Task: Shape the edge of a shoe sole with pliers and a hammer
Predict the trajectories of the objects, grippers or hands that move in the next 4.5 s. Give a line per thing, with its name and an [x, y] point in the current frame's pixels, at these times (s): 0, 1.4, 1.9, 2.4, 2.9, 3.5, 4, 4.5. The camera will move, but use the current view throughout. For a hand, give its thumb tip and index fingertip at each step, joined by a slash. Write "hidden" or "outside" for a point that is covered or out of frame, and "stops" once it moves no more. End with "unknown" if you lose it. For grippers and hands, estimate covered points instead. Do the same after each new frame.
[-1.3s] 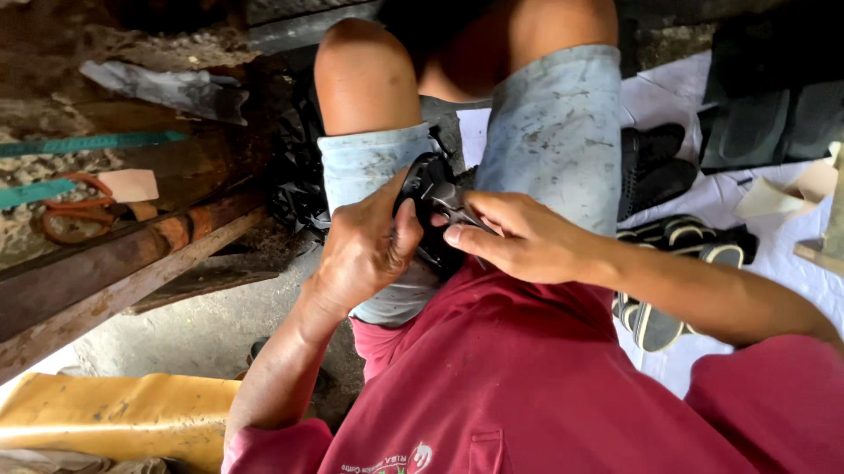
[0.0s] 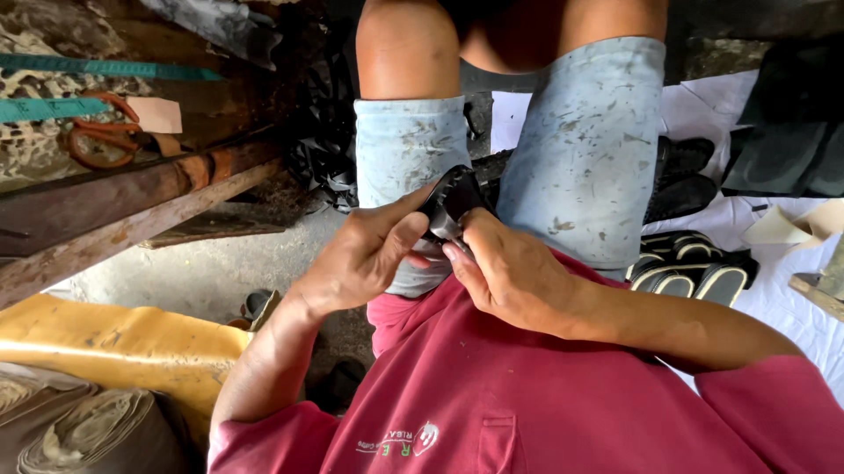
black perforated shoe sole: [451, 204] [523, 161] [507, 140] [535, 166] [537, 175] [561, 185] [568, 201] [581, 208]
metal pincer pliers: [451, 234] [548, 232] [485, 205] [534, 263] [503, 246] [542, 269] [535, 298] [558, 304]
left hand: [420, 228]/[448, 190] [489, 215]/[512, 152] [448, 192]/[479, 138] [490, 249]/[520, 189] [471, 216]/[505, 188] [499, 251]/[533, 206] [505, 269]/[533, 233] [522, 296]/[540, 243]
right hand: [451, 252]/[462, 241] [519, 248]/[526, 258] [476, 217]/[486, 212] [517, 279]/[527, 277] [500, 256]/[516, 252] [532, 285]/[541, 285] [530, 309]/[550, 304] [550, 327]/[571, 323]

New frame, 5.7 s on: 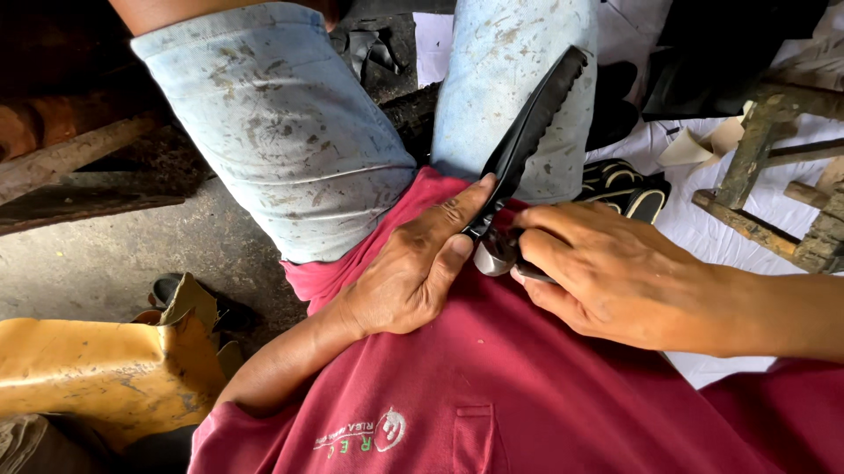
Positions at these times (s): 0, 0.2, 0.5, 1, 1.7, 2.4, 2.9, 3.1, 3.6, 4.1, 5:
black perforated shoe sole: [527, 136] [519, 137] [506, 132] [509, 135] [525, 135] [523, 131] [535, 124] [535, 120] [537, 120] [556, 110] [520, 138]
metal pincer pliers: [508, 259] [496, 248] [470, 234] [477, 234] [519, 251] [508, 240] [513, 234] [512, 221] [529, 230] [525, 223] [518, 206]
left hand: [463, 247]/[483, 187] [455, 239]/[475, 179] [428, 213]/[454, 162] [445, 212]/[464, 167] [477, 243]/[479, 184] [466, 229]/[475, 179] [480, 237]/[484, 177] [469, 227]/[479, 170] [483, 220]/[489, 171] [499, 211]/[504, 159] [460, 155]/[455, 193]
right hand: [515, 277]/[534, 262] [498, 264]/[533, 247] [476, 239]/[502, 230] [473, 243]/[495, 225] [511, 276]/[497, 249] [501, 256]/[512, 247] [510, 246]/[528, 237] [508, 231]/[521, 223] [522, 252]/[532, 250] [519, 234]/[538, 235] [511, 226]/[515, 224]

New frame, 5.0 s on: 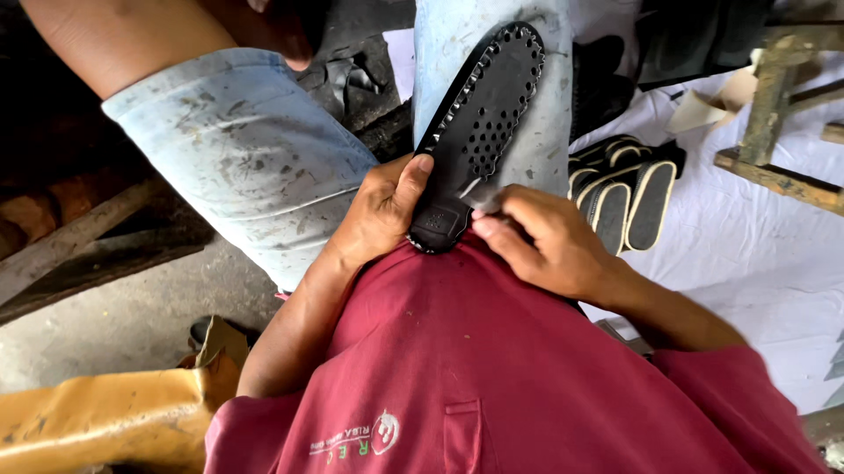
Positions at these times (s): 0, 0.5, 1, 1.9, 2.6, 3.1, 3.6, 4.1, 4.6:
black perforated shoe sole: [479, 134] [485, 133] [489, 118] [515, 55] [271, 76] [253, 97] [264, 85] [256, 67] [244, 98]
wooden-handled hammer: hidden hidden [502, 26] [533, 24] [467, 84] [314, 120] [359, 93] [333, 98] [336, 78]
left hand: [423, 161]/[426, 199] [420, 157]/[421, 192] [425, 143]/[405, 183] [465, 136]/[474, 110] [261, 134]/[261, 131] [245, 140]/[247, 140] [247, 134]/[250, 136] [240, 126]/[242, 130] [231, 132]/[236, 139]
right hand: [479, 222]/[485, 219] outside outside [507, 60]/[514, 70] [414, 150]/[410, 114] [301, 163]/[312, 122] [351, 135]/[354, 97] [302, 146]/[311, 96] [333, 136]/[327, 111]

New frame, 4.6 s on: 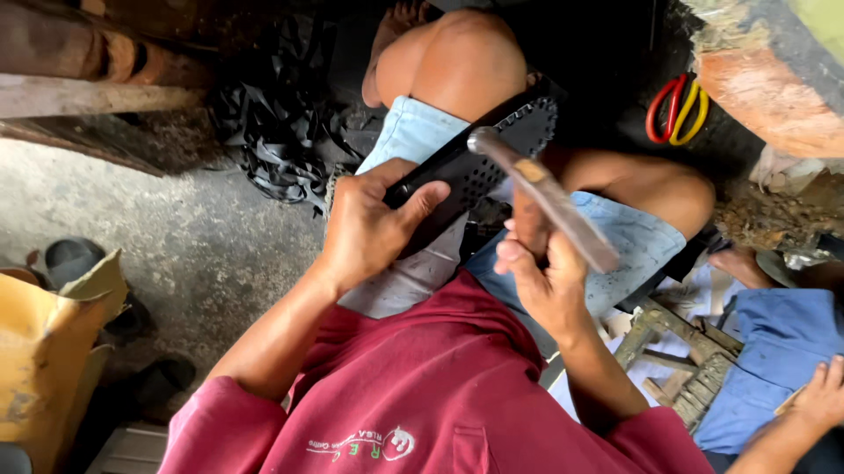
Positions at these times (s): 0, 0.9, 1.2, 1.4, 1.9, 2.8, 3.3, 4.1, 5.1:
black perforated shoe sole: [466, 174] [457, 196] [450, 193] [434, 212] [440, 217] [440, 216] [438, 213] [431, 226] [430, 219]
wooden-handled hammer: [531, 208] [545, 232] [529, 273] [490, 237] [591, 316] [588, 289] [526, 215] [623, 242] [602, 229]
left hand: [438, 186]/[427, 187] [421, 210]/[408, 216] [414, 211]/[402, 215] [395, 239]/[389, 240] [442, 211]/[406, 183] [439, 210]/[405, 184] [442, 211]/[406, 184] [427, 218]/[405, 175] [422, 213]/[397, 174]
right hand: [507, 240]/[507, 220] [559, 243]/[558, 244] [532, 281]/[519, 282] [467, 257]/[488, 250] [533, 293]/[514, 269] [512, 245]/[509, 249] [507, 247]/[515, 226] [536, 246]/[544, 220] [528, 215]/[528, 209]

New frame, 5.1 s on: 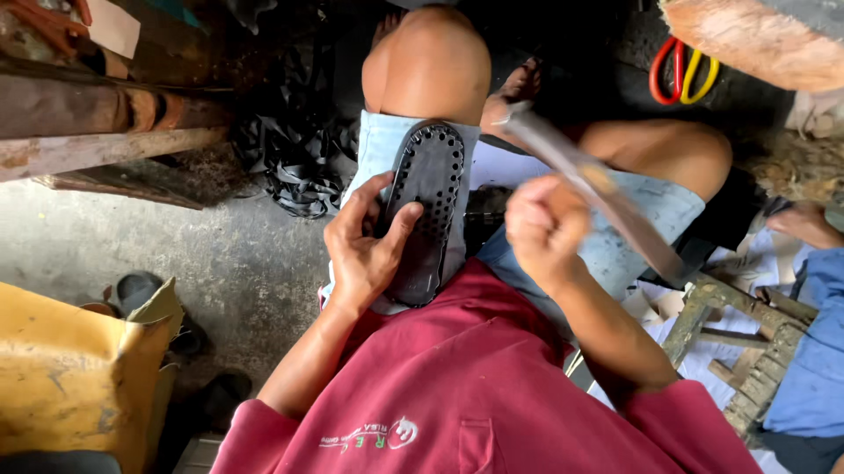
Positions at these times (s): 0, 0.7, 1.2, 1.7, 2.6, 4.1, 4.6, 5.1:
black perforated shoe sole: [425, 212] [441, 180] [444, 176] [441, 196] [548, 288] [557, 256] [492, 219] [476, 197]
wooden-handled hammer: [580, 195] [583, 207] [610, 159] [614, 155] [568, 329] stops
left hand: [416, 208]/[386, 174] [436, 221]/[413, 185] [440, 220]/[418, 210] [440, 232]/[419, 211] [569, 310]/[574, 302] [543, 267]/[537, 261] [503, 227]/[519, 151] [473, 175]/[496, 134]
right hand: [511, 194]/[514, 189] [569, 243]/[558, 203] [592, 196]/[587, 188] [606, 174]/[567, 230] [604, 308]/[611, 295] [579, 280]/[598, 264] [560, 77]/[565, 67] [545, 14]/[553, 7]

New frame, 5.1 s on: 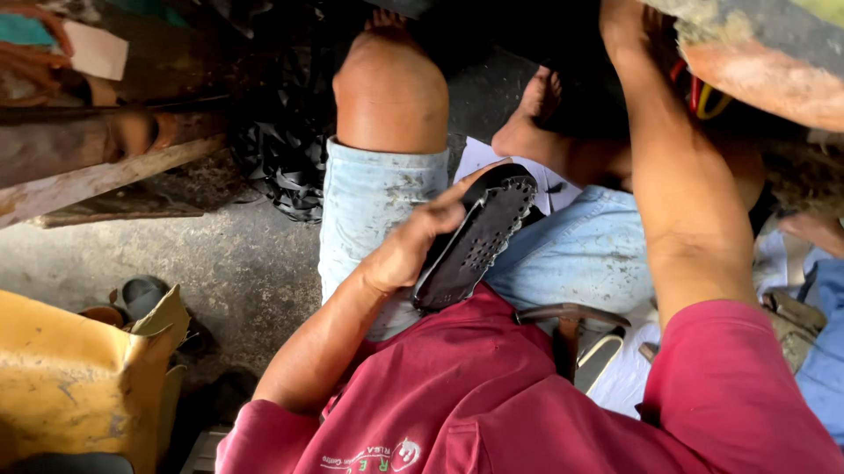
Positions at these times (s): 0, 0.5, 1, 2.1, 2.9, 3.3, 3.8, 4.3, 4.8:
black perforated shoe sole: [475, 237] [456, 279] [545, 308] [548, 276] [592, 283] [596, 285] [623, 274] [621, 269] [634, 288]
metal pincer pliers: hidden [661, 184] [636, 308] [583, 258] [597, 278] [608, 296] [615, 297] [586, 288] [605, 312]
left hand: [472, 219]/[497, 166] [441, 219]/[516, 227] [567, 271]/[602, 222] [562, 244]/[591, 223] [615, 262]/[615, 259] [624, 259]/[630, 245] [630, 275]/[643, 257] [625, 272]/[641, 248] [636, 291]/[653, 260]
right hand: [555, 13]/[565, 4] [661, 176]/[639, 135] [614, 341]/[610, 308] [576, 285]/[590, 275] [592, 296]/[609, 297] [604, 314]/[612, 313] [623, 323]/[626, 319] [586, 306]/[611, 303] [613, 335]/[611, 329]

